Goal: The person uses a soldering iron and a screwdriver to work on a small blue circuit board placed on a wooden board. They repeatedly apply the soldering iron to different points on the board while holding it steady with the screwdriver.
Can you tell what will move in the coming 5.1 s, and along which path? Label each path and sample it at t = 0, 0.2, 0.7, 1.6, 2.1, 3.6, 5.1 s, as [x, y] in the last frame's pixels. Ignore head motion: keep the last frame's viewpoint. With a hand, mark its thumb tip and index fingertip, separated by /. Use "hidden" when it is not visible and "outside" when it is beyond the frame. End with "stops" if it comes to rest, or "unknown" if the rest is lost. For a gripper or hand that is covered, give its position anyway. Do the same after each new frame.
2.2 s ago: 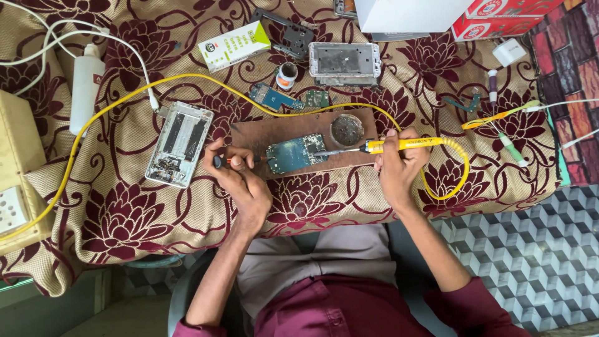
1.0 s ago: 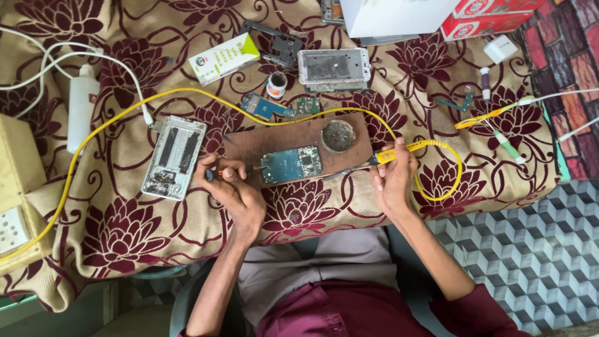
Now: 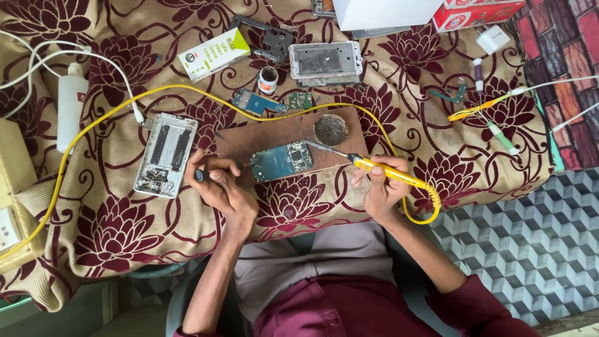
yellow soldering iron: [367, 165] [367, 164] [367, 168] [382, 168] [379, 168] stops
right hand: [375, 169]/[376, 159] [373, 174]/[374, 160] [375, 175]/[376, 163] [401, 164]/[396, 162] stops

